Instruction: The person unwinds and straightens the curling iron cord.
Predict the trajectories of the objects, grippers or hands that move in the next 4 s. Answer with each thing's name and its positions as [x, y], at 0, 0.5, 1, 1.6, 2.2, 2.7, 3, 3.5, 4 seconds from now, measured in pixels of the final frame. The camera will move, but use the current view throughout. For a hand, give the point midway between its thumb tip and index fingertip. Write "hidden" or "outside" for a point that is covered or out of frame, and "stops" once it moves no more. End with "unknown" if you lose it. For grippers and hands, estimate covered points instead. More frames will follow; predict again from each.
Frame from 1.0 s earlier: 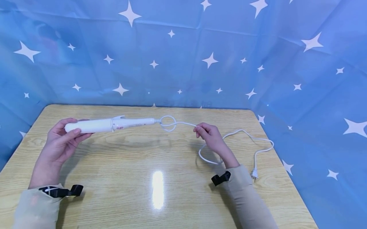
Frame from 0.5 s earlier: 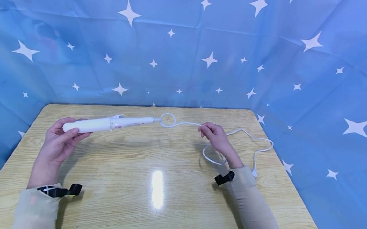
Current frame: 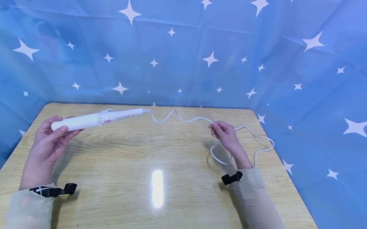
white curling iron with power cord: [97, 119] [95, 118] [90, 122] [78, 127] [73, 126] [68, 124] [63, 125] [66, 126] [67, 126]
left hand: [67, 124] [65, 122] [60, 126] [50, 127] [44, 125] [38, 123] stops
right hand: [216, 126] [210, 127] [204, 128] [197, 130] [190, 135] [184, 143] [184, 145] [185, 149] [187, 147]

